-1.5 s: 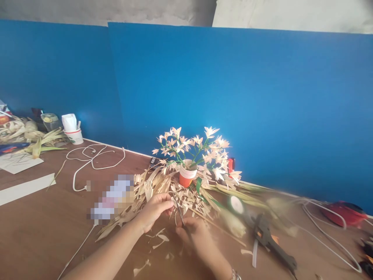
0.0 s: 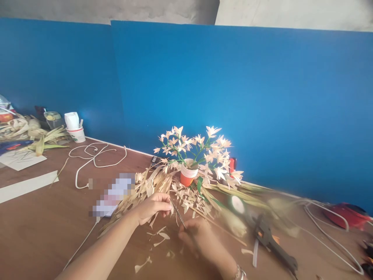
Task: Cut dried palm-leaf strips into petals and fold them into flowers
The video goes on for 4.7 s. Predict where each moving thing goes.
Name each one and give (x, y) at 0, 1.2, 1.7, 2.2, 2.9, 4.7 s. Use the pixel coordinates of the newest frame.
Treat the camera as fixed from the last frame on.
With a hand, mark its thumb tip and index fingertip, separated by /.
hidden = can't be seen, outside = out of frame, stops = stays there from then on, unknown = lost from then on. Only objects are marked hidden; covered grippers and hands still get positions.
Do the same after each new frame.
small metal scissors: (180, 217) (189, 207) (189, 214) (197, 213) (187, 215) (187, 211)
small dried leaf piece: (172, 208) (183, 214) (180, 222) hidden hidden hidden
left hand: (173, 208)/(170, 209) (182, 217)/(182, 218) (177, 222)/(178, 225) (161, 198)/(165, 198) (165, 198)/(172, 199) (160, 187)/(158, 192)
right hand: (179, 233)/(181, 244) (183, 219)/(185, 226) (181, 220)/(182, 225) (187, 213)/(188, 214) (190, 226)/(183, 219) (190, 222)/(184, 221)

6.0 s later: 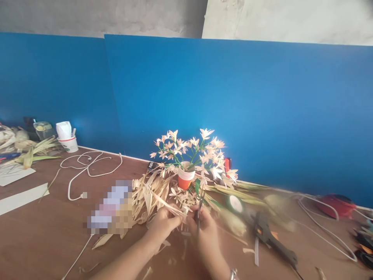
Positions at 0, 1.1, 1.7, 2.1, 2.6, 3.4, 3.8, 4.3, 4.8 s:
small metal scissors: (199, 208) (198, 210) (181, 218) (183, 219) (195, 214) (189, 214) (179, 217) stops
long dried palm-leaf strip: (167, 205) (168, 207) (157, 205) (157, 208) (167, 202) (164, 190) stops
left hand: (185, 215)/(185, 215) (187, 217)/(184, 218) (174, 200)/(173, 204) (176, 203)/(174, 207) (185, 219)/(184, 219) (174, 196)/(172, 205) (173, 195)/(171, 204) stops
right hand: (188, 216)/(190, 211) (186, 218)/(188, 211) (173, 229)/(174, 229) (173, 227)/(177, 233) (185, 217)/(186, 212) (178, 222)/(180, 223) (171, 232)/(173, 238) (171, 229)/(174, 238) (171, 230)/(176, 242)

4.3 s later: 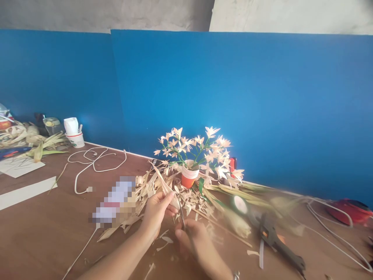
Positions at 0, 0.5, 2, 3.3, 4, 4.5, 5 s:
left hand: (175, 192)/(174, 200) (174, 191)/(174, 200) (175, 190)/(175, 199) (172, 188)/(164, 202) (172, 190)/(166, 201) (173, 188)/(168, 200) (173, 190)/(171, 199)
right hand: (175, 227)/(176, 236) (175, 227)/(179, 240) (174, 234)/(180, 244) (179, 243)/(182, 252) (181, 239)/(185, 256) (178, 239)/(182, 250) (176, 236)/(181, 244)

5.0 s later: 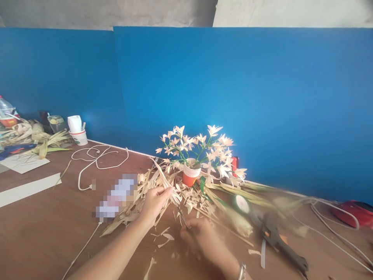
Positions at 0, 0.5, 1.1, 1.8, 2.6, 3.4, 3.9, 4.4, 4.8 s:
small metal scissors: (181, 215) (181, 214) (181, 215) (181, 215) (181, 216) (181, 216) (184, 213) (199, 215) (182, 220)
long dried palm-leaf strip: (165, 180) (162, 181) (162, 183) (162, 184) (167, 184) (170, 184) (165, 181) (166, 190) hidden
left hand: (174, 188)/(173, 197) (172, 186)/(169, 198) (174, 188)/(173, 197) (173, 189)/(174, 194) (174, 190)/(168, 199) (176, 196)/(171, 202) (174, 190)/(171, 197) (170, 195)/(172, 201) (154, 189)/(160, 196)
right hand: (177, 233)/(182, 241) (176, 233)/(182, 238) (177, 231)/(181, 238) (176, 232)/(182, 241) (184, 236)/(184, 246) (186, 240)/(184, 248) (183, 230)/(185, 236) (192, 216)/(192, 214) (196, 235)/(185, 223)

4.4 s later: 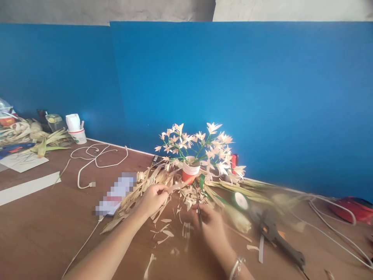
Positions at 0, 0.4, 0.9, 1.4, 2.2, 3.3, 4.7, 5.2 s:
small metal scissors: (199, 212) (182, 217) (197, 210) (186, 212) (193, 210) (201, 205) (200, 201) (203, 201)
short tapered palm-leaf piece: hidden hidden hidden hidden hidden (152, 177) (184, 207) (185, 202)
left hand: (169, 192)/(171, 198) (153, 187)/(159, 194) (145, 193)/(150, 200) (168, 220)/(171, 221) (168, 229)/(170, 233) (153, 175)/(153, 180) (169, 201)/(178, 203) (179, 202)/(181, 205)
right hand: (191, 213)/(191, 211) (196, 232)/(184, 220) (201, 219)/(195, 208) (200, 228)/(189, 216) (191, 219)/(188, 214) (197, 209)/(196, 206) (190, 214)/(191, 208) (192, 209)/(192, 204)

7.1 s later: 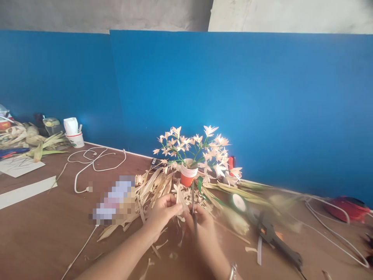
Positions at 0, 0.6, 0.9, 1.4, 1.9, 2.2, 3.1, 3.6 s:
small metal scissors: (194, 208) (193, 207) (184, 212) (183, 211) (183, 210) (183, 209) (183, 213) (180, 215)
short tapered palm-leaf piece: (181, 201) (180, 205) (171, 197) (173, 198) (173, 198) (173, 199) (171, 201) (170, 203)
left hand: (184, 205)/(179, 208) (184, 202)/(180, 208) (175, 191)/(171, 198) (177, 194)/(173, 202) (176, 191)/(170, 201) (175, 189)/(171, 199) (173, 190)/(177, 192) (174, 191)/(175, 199)
right hand: (182, 211)/(184, 214) (184, 211)/(186, 218) (174, 223)/(178, 229) (175, 222)/(177, 228) (176, 221)/(179, 230) (176, 225)/(180, 231) (179, 231)/(182, 238) (180, 232)/(184, 242)

